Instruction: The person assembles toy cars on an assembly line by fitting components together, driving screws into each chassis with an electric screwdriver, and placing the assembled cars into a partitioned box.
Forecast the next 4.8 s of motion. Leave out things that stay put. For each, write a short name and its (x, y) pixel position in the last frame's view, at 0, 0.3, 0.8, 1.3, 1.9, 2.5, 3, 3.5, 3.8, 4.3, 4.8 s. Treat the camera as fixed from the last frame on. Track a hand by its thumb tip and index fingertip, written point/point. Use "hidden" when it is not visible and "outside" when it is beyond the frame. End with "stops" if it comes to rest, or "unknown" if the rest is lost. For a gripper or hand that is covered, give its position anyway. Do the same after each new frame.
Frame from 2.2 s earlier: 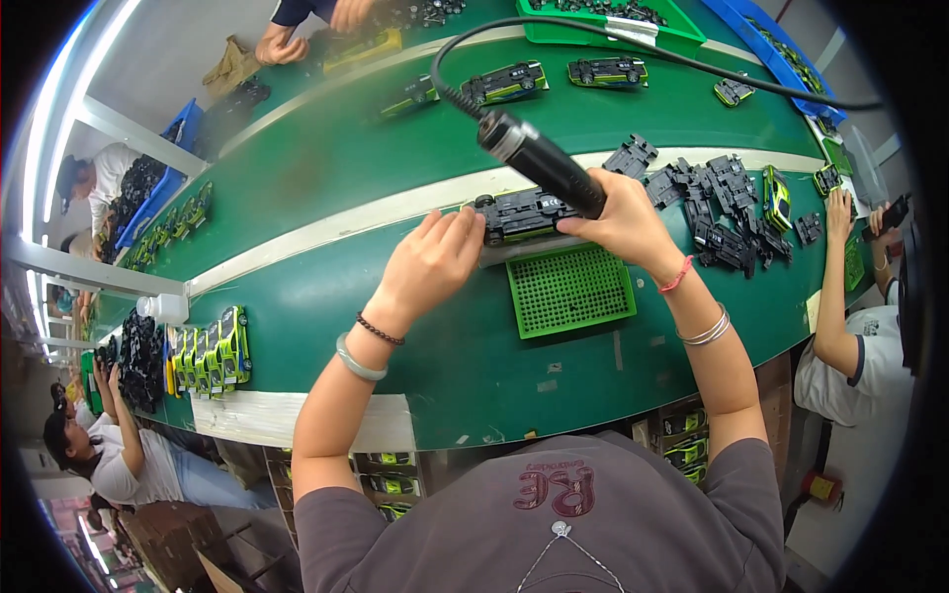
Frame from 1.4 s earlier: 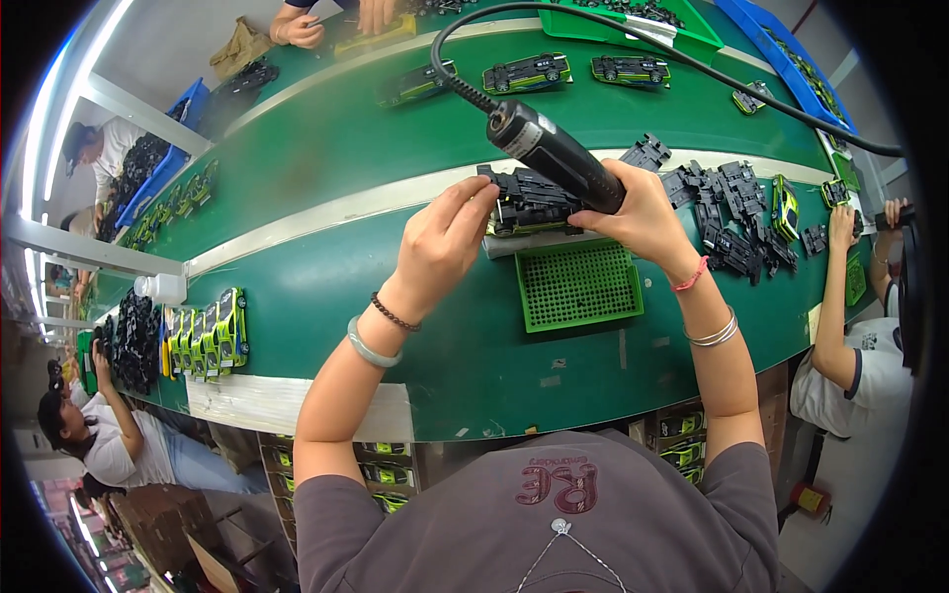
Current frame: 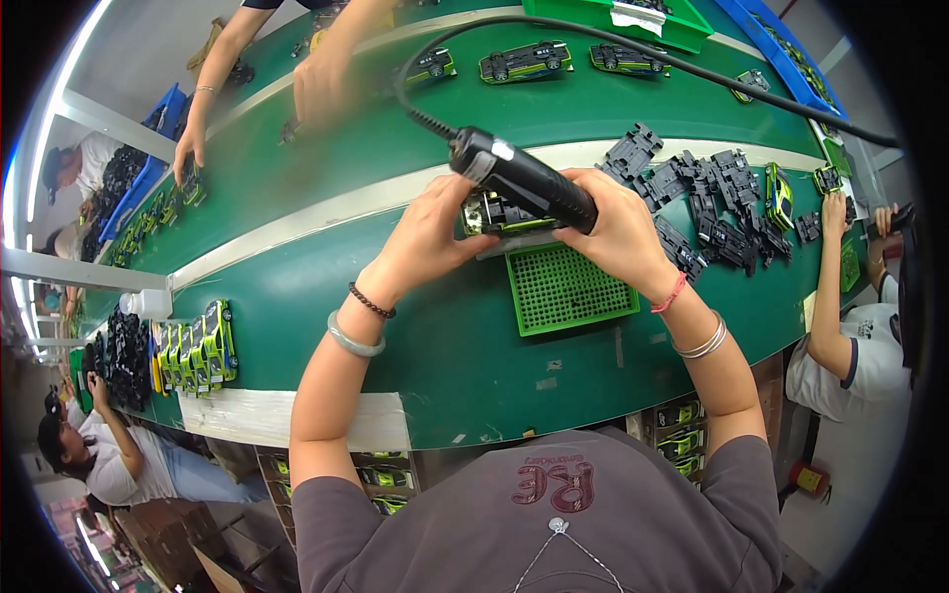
black electric screwdriver: (525, 179) (615, 136) (699, 149) (661, 161) (662, 157) (694, 154) (692, 155) (675, 159) (669, 162) (660, 172) (611, 193)
lime green toy car body shell: (507, 213) (526, 199) (600, 225) (517, 208) (502, 206) (549, 183) (541, 175) (467, 132) (509, 185) (440, 190) (426, 243)
black car interior insert: (512, 212) (530, 197) (602, 225) (528, 206) (570, 273) stops
axle with two black wheels: hidden hidden (579, 215) (494, 219) (402, 263) stops
axle with two black wheels: hidden (611, 190) (671, 194) (642, 210) (640, 208) (663, 199) (663, 212) (649, 208) (646, 209) (638, 225) (611, 245)
left hand: (487, 240)/(485, 180) (476, 228)/(497, 178) (494, 263)/(550, 226) (476, 245)/(476, 208) (439, 265)/(428, 204) (574, 217)/(566, 174) (552, 193)/(541, 160) (477, 136)/(468, 105) (495, 169)/(508, 138) (460, 196)/(426, 172) (442, 259)/(405, 228)
right hand: (569, 233)/(571, 195) (610, 218)/(622, 163) (660, 222)/(674, 192) (638, 237)/(652, 207) (637, 230)/(650, 206) (656, 220)/(673, 211) (654, 222)/(670, 213) (643, 233)/(658, 218) (640, 234)/(656, 219) (632, 251)/(646, 227) (612, 271)/(621, 220)

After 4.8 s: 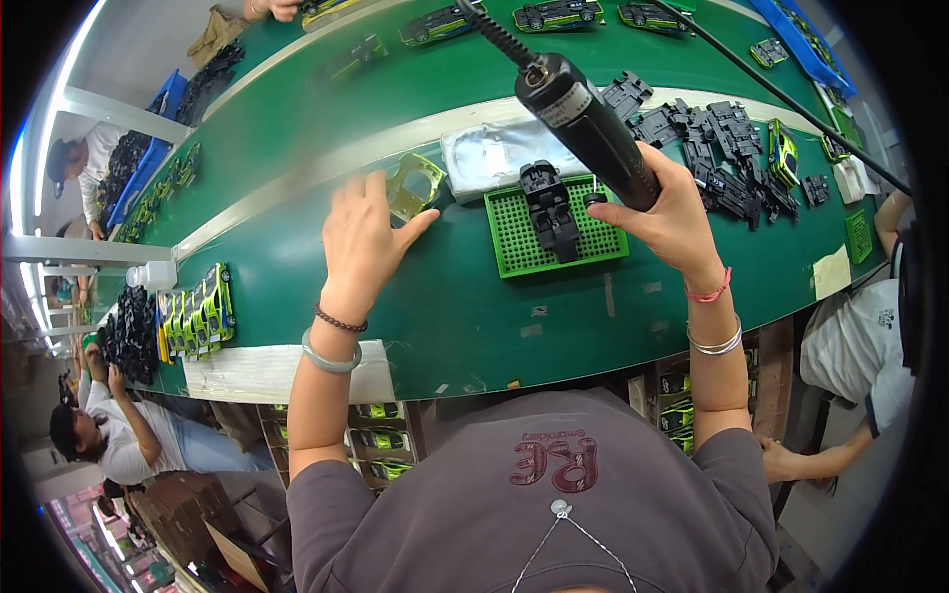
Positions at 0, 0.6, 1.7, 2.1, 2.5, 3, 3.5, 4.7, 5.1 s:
black electric screwdriver: (590, 130) (582, 149) (744, 140) (776, 180) (770, 175) (788, 187) (784, 201) (761, 244) (764, 229)
lime green toy car body shell: (408, 190) (391, 209) (391, 209) (391, 209) (392, 197) (517, 147) (414, 153) (283, 274) (283, 274)
black car interior insert: (549, 211) (558, 223) (336, 183) (351, 199) (336, 215) stops
axle with two black wheels: (596, 187) (566, 177) hidden hidden (260, 222) stops
lime green toy car with black chassis: (558, 16) (558, 16) (558, 16) (558, 16) (558, 16) (558, 16) (558, 16) (606, 17) (565, 64)
left hand: (425, 206)/(387, 176) (553, 187)/(550, 154) (330, 210)/(311, 184) (376, 219)/(339, 180) (409, 212)/(390, 164) (539, 157)/(477, 99) (439, 188)/(380, 119) (602, 39)/(597, 12) (549, 104)/(552, 57)
right hand: (596, 211)/(604, 159) (586, 237)/(592, 177) (696, 199)/(710, 183) (720, 203)/(726, 196) (715, 199)/(723, 192) (720, 217)/(730, 211) (724, 213)/(729, 207) (757, 303)/(697, 225) (770, 295)/(700, 209)

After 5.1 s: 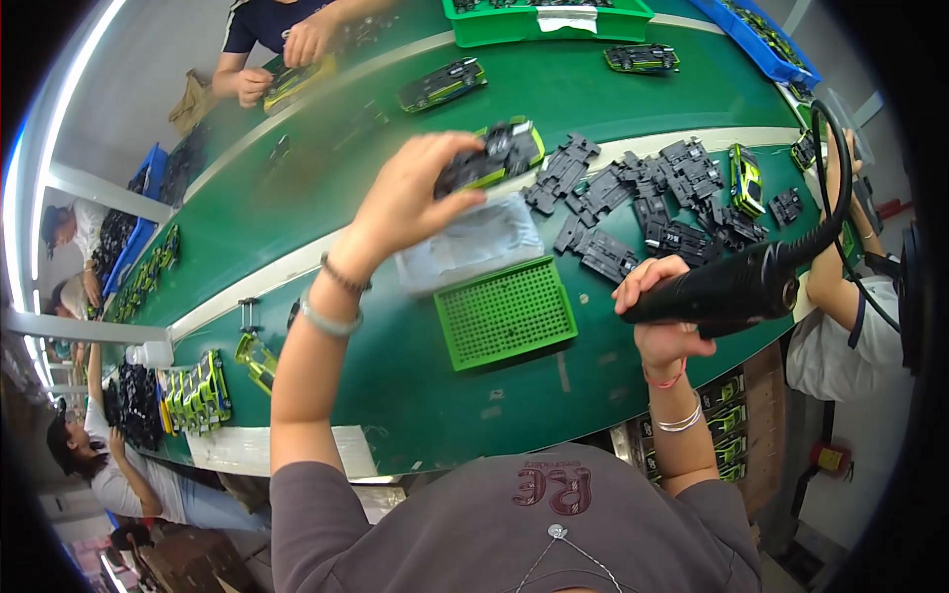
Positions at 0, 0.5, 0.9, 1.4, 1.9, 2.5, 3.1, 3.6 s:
black electric screwdriver: (712, 292) (717, 299) (670, 240) (688, 232) (635, 206) (594, 227) (548, 246) (517, 246)
lime green toy car with black chassis: (486, 160) (455, 246) (441, 251) stops
left hand: (481, 197)/(478, 146) (454, 272)/(459, 232) (489, 294)/(502, 283) (500, 294)/(502, 288) (491, 298)/(485, 287) (438, 274)/(432, 261) (408, 245)/(401, 230) (497, 323)/(463, 202)
right hand: (716, 365)/(644, 279) (747, 393)/(634, 276) (719, 335)/(580, 247) (741, 311)/(611, 231) (690, 285)/(546, 228) (653, 311)/(513, 252) (571, 327)/(474, 269) (546, 335)/(453, 250)

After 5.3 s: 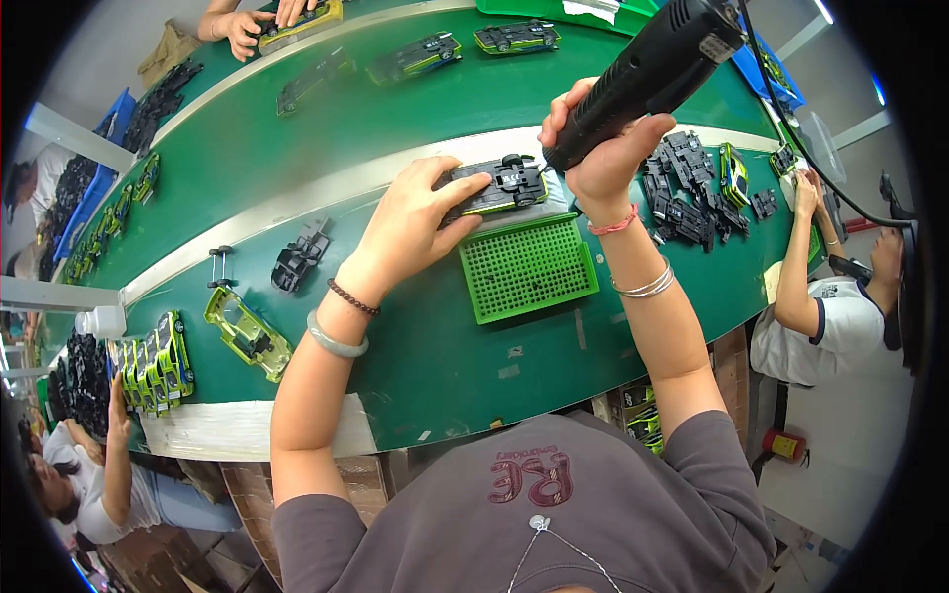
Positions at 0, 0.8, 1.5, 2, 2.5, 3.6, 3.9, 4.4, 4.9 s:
black electric screwdriver: (641, 82) (612, 76) (696, 169) (630, 197) (650, 180) (430, 76) (459, 64) (708, 254) (714, 251)
lime green toy car with black chassis: (489, 187) (486, 188) (484, 188) (487, 189) (474, 188) (477, 194) (479, 189) (300, 154) (534, 93)
left hand: (473, 219)/(485, 179) (473, 220)/(485, 181) (473, 216)/(484, 178) (475, 216)/(485, 178) (447, 229)/(439, 153) (439, 231)/(432, 171) (434, 227)/(430, 166) (330, 151)/(325, 116) (528, 100)/(531, 79)
right hand: (682, 129)/(568, 102) (655, 117)/(547, 108) (734, 241)/(587, 166) (672, 262)/(545, 215) (698, 264)/(554, 195) (459, 98)/(405, 149) (503, 113)/(423, 137) (720, 276)/(647, 246) (731, 293)/(653, 246)

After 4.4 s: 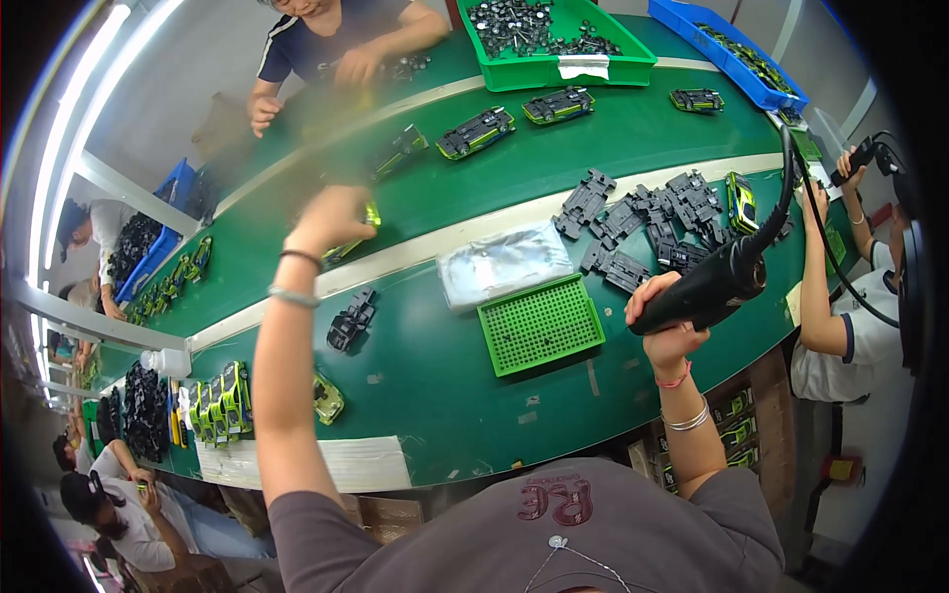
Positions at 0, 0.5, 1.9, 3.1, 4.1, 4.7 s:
black electric screwdriver: (703, 291) (709, 286) (704, 245) (711, 243) (706, 238) (692, 231)
lime green toy car with black chassis: (348, 234) (541, 165) (271, 521) (287, 496) (310, 562) (295, 500)
left hand: (374, 231)/(367, 201) (539, 171)/(540, 150) (253, 528)/(261, 510) (270, 487)/(275, 493) (318, 558)/(297, 548) (284, 500)/(289, 505)
right hand: (713, 310)/(648, 293) (727, 324)/(654, 292) (731, 272)/(665, 244) (736, 266)/(678, 242) (728, 269)/(670, 241) (711, 259)/(662, 237)

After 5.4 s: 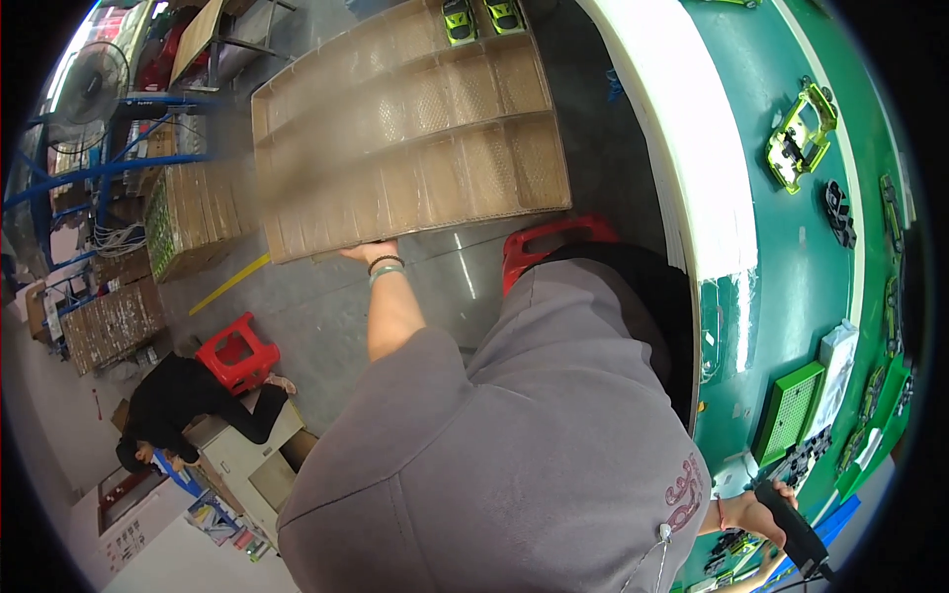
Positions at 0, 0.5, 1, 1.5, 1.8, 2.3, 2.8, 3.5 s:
black electric screwdriver: (792, 529) (785, 528) (761, 541) (756, 542) (750, 537) (749, 538) (756, 542) (803, 520)
lime green toy car with black chassis: hidden hidden (864, 410) (864, 410) (864, 410) (859, 408) (839, 394) (833, 394)
partitioned cardboard box: (408, 133) (421, 134) (525, 162) stops
left hand: (337, 244)/(351, 218) (374, 243)/(380, 225) (499, 218)/(479, 191) (491, 215)/(474, 205) (848, 371)/(863, 366) (851, 400)/(864, 403) (825, 375)/(842, 394) (819, 375)/(837, 396)
right hand: (773, 552)/(791, 496) (767, 555)/(787, 496) (741, 562)/(770, 506) (745, 555)/(767, 496) (746, 549)/(762, 489) (740, 552)/(763, 487) (737, 559)/(767, 492) (771, 546)/(813, 457)

